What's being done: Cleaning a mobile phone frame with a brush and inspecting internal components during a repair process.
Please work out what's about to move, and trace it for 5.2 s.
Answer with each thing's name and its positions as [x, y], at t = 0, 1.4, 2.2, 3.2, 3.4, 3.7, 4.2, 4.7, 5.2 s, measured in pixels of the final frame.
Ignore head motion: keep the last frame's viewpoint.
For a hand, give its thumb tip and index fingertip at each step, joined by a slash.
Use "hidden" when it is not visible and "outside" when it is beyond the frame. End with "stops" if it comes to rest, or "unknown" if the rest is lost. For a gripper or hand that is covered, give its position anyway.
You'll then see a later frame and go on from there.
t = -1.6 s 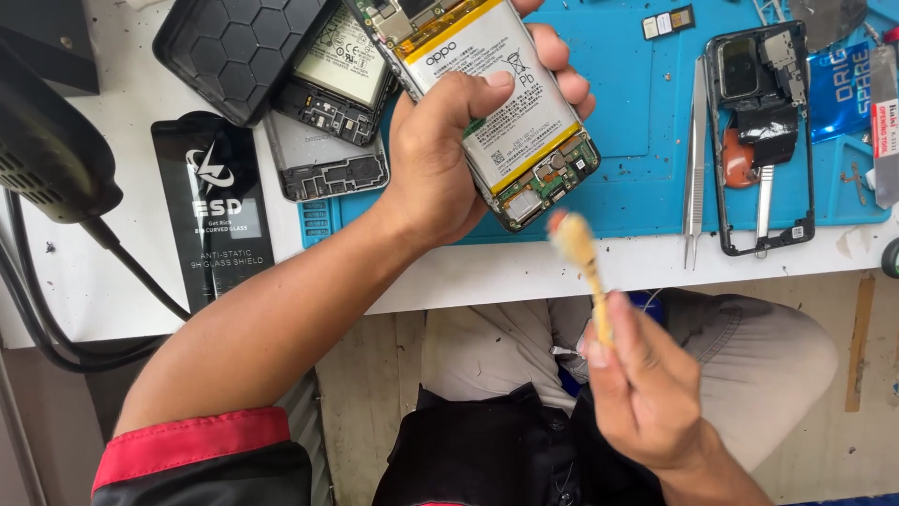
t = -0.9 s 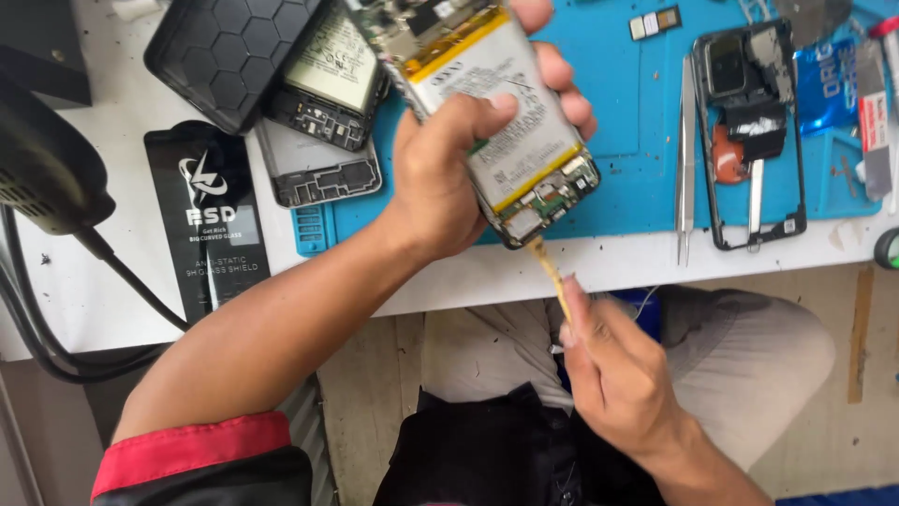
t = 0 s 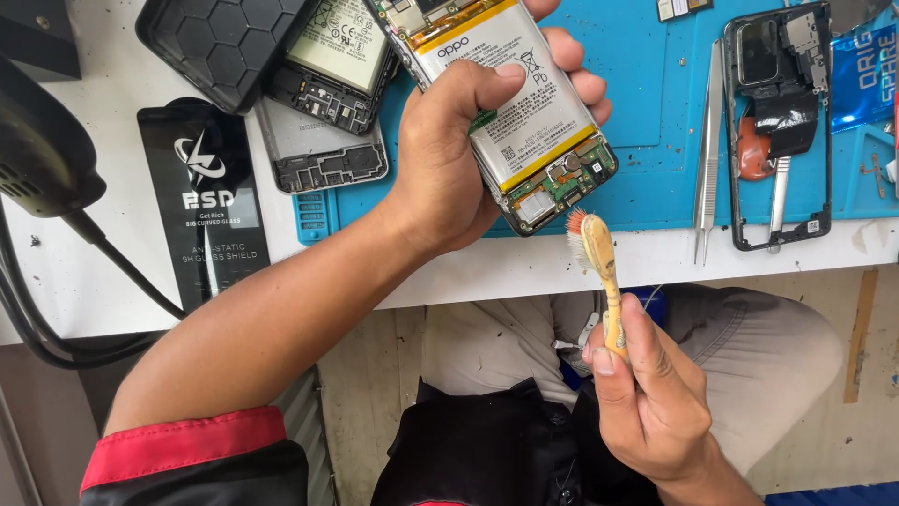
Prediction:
opened Oppo phone with exposed battery: [492, 77] [510, 83] [532, 108] [568, 118] [564, 128] [565, 131] [543, 141] [535, 141] [556, 126]
yellow toothbrush: [612, 298] [675, 319] outside [847, 71] [829, 62] [885, 70] outside outside outside
small black speaker module: [806, 46] [806, 46] [806, 46] hidden hidden hidden [891, 68] [868, 178] [781, 219]
left hand: [510, 80]/[551, 9] [563, 90]/[605, 42] [571, 120]/[593, 95] [589, 140]/[607, 113] [589, 142]/[599, 119] [599, 146]/[577, 131] [570, 158]/[501, 155] [557, 151]/[463, 142] [718, 207]/[644, 139]
right hand: [602, 353]/[631, 305] [651, 361]/[689, 311] outside unknown

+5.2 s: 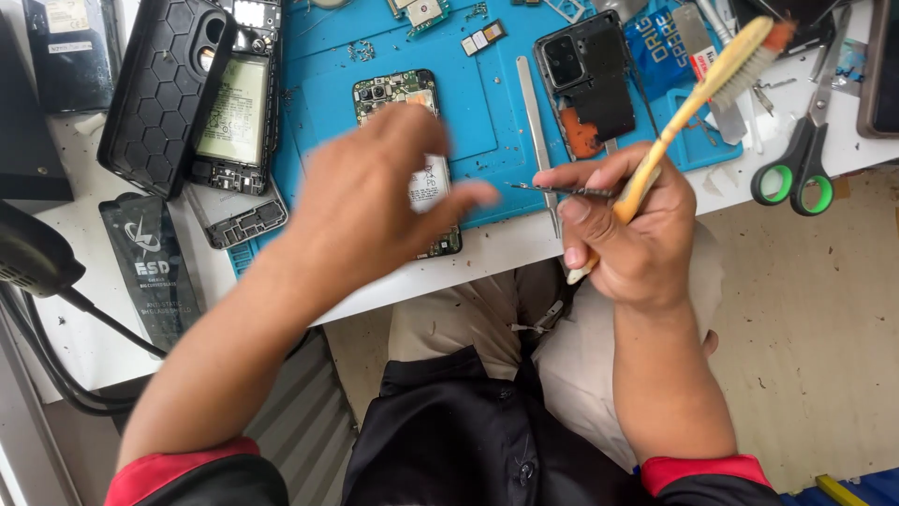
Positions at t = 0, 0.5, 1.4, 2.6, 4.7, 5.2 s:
yellow toothbrush: [663, 143] [649, 194] [570, 251] [561, 273] hidden hidden
small black speaker module: [573, 190] [534, 214] [492, 170] [492, 189] [482, 132] [484, 130]
left hand: [487, 194]/[429, 155] [510, 221]/[524, 195] [498, 211]/[492, 200] [496, 214]/[509, 212] [488, 162]/[480, 167] [488, 162]/[479, 167]
right hand: [568, 200]/[599, 189] [532, 228]/[565, 218] [564, 281]/[579, 233] [557, 312]/[566, 256] outside unknown

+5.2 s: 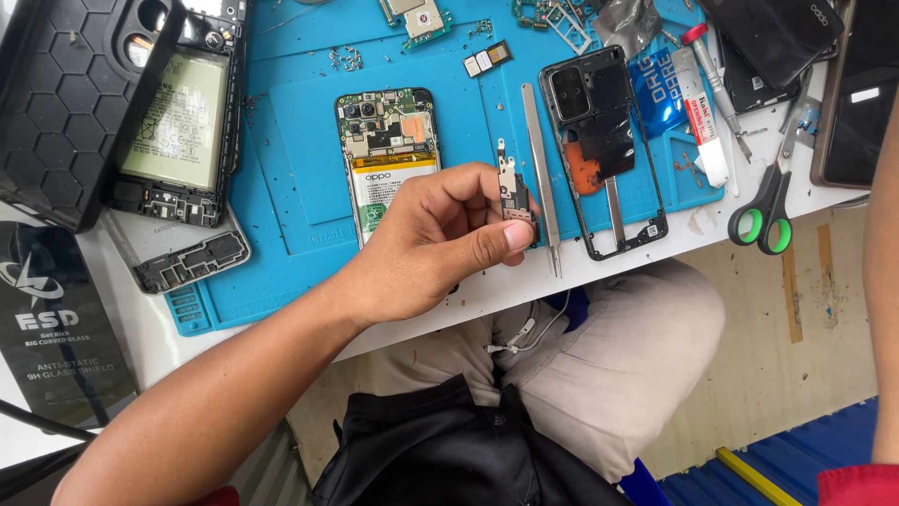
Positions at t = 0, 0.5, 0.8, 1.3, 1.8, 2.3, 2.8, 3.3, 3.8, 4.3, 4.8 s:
yellow toothbrush: hidden hidden [657, 275] [594, 302] [609, 303] [622, 313] [606, 328] [621, 337] [658, 344] [631, 361] [642, 317]
small black speaker module: [513, 191] [504, 203] [498, 212] [504, 216] [515, 227] [514, 232] [520, 238] [517, 249] [520, 280] [544, 272] [553, 277]
left hand: [525, 233]/[510, 236] [518, 236]/[524, 231] [518, 239]/[529, 227] [521, 251]/[520, 250] [532, 260]/[531, 261] [532, 263]/[530, 264] [537, 273]/[540, 269] [535, 275]/[544, 266] [538, 308]/[551, 297] [533, 308]/[555, 293] [532, 290]/[577, 227]

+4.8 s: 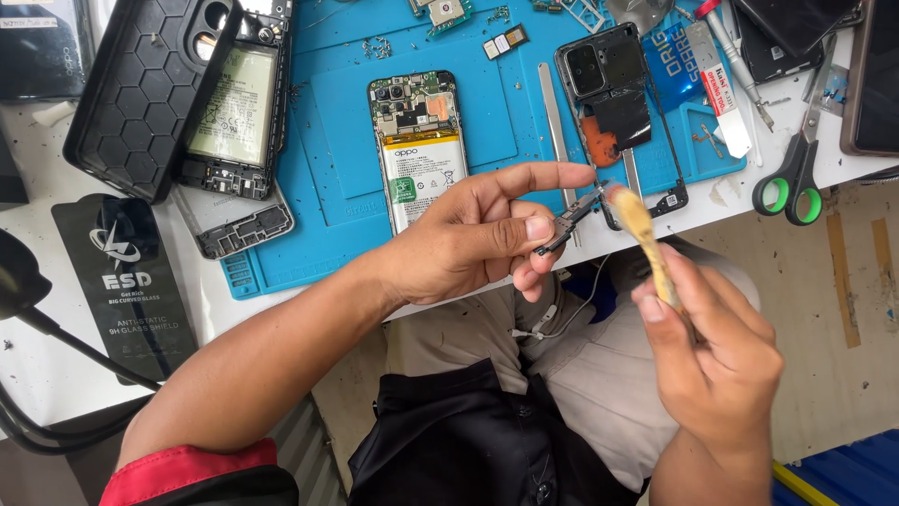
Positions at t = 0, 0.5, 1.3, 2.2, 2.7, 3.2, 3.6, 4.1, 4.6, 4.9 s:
yellow toothbrush: [657, 267] [643, 271] [644, 287] [648, 273] [651, 277] [655, 282] [628, 280] [612, 296] [628, 309] [610, 298]
small black speaker module: [567, 224] [562, 226] [565, 222] [564, 223] [584, 278] [587, 268] [574, 258] [564, 269] [566, 259] [569, 275]
left hand: [545, 231]/[590, 180] [545, 226]/[590, 185] [547, 223]/[584, 183] [551, 222]/[585, 185] [571, 275]/[597, 272] [576, 281]/[605, 261] [570, 243]/[575, 254] [571, 255]/[577, 263] [569, 250]/[565, 252] [574, 264]/[586, 263]
right hand: [645, 309]/[657, 259] [638, 308]/[646, 262] [631, 319]/[635, 268] [635, 310]/[639, 257] [613, 294]/[623, 260] [608, 295]/[616, 290] [607, 319]/[592, 281] [618, 334]/[623, 286] [631, 349]/[641, 302] [614, 339]/[621, 291]

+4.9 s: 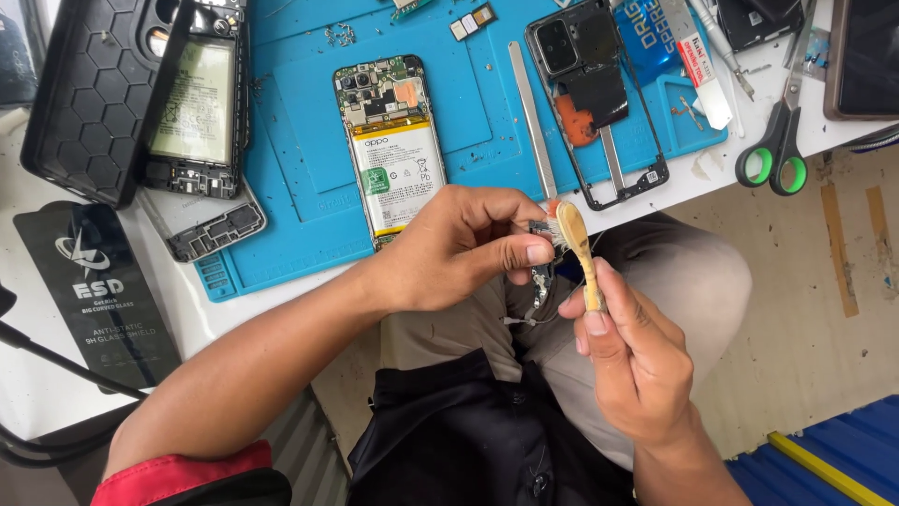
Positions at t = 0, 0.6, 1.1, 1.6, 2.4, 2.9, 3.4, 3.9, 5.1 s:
yellow toothbrush: [590, 281] [588, 277] [583, 281] [601, 295] [638, 253] [585, 274] [626, 253] [588, 276] [604, 251]
small black speaker module: [544, 260] [542, 253] [533, 222] [539, 232] stops
left hand: [547, 249]/[560, 247] [543, 243]/[550, 245] [531, 224]/[544, 219] [527, 223]/[551, 218] [526, 214]/[547, 212] [528, 218]/[554, 209] [528, 217]/[550, 212] stops
right hand: [595, 323]/[600, 274] [595, 318]/[599, 267] [591, 318]/[591, 271] [605, 334]/[611, 282] [636, 293]/[648, 246] [599, 305]/[599, 263] [627, 295]/[638, 246] [608, 305]/[617, 252] [610, 292]/[618, 240]

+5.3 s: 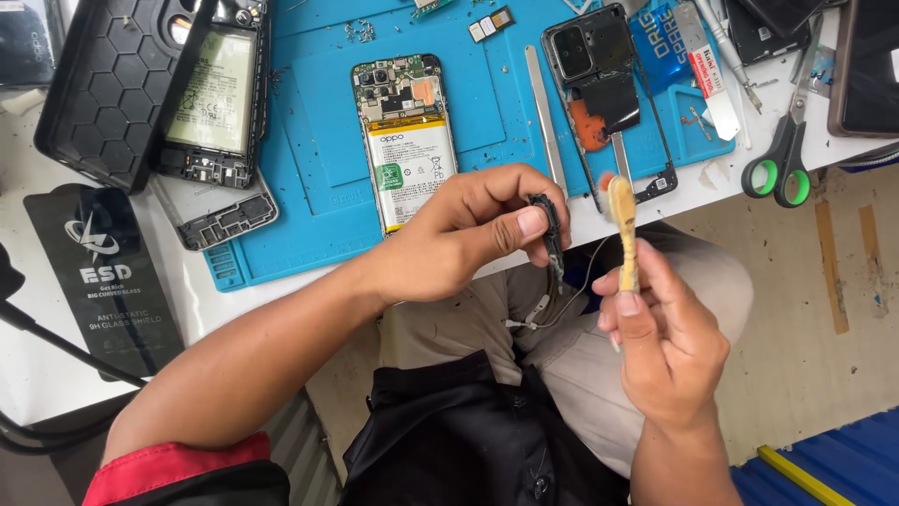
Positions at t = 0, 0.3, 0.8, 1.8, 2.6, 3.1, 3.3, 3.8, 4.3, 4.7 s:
yellow toothbrush: [628, 260] [612, 264] [659, 250] [683, 76] [684, 112] stops
small black speaker module: [551, 236] [533, 232] [535, 226] [565, 212] [587, 223] [593, 230] [591, 234] [615, 245] [653, 232] [645, 252]
left hand: [543, 217]/[564, 230] [526, 211]/[545, 232] [530, 200]/[551, 216] [534, 200]/[527, 192] [545, 210]/[545, 212] [547, 213]/[567, 214] [547, 216]/[569, 219] [540, 209]/[535, 230] [537, 227]/[506, 217] [555, 248]/[583, 204]
right hand: [627, 297]/[634, 244] [612, 301]/[617, 252] [645, 282]/[652, 241] [688, 111]/[695, 90] [634, 231]/[644, 201] [653, 233]/[664, 214] [646, 241]/[659, 221] [658, 253]/[673, 235] [695, 246]/[721, 228] [689, 263]/[714, 246]

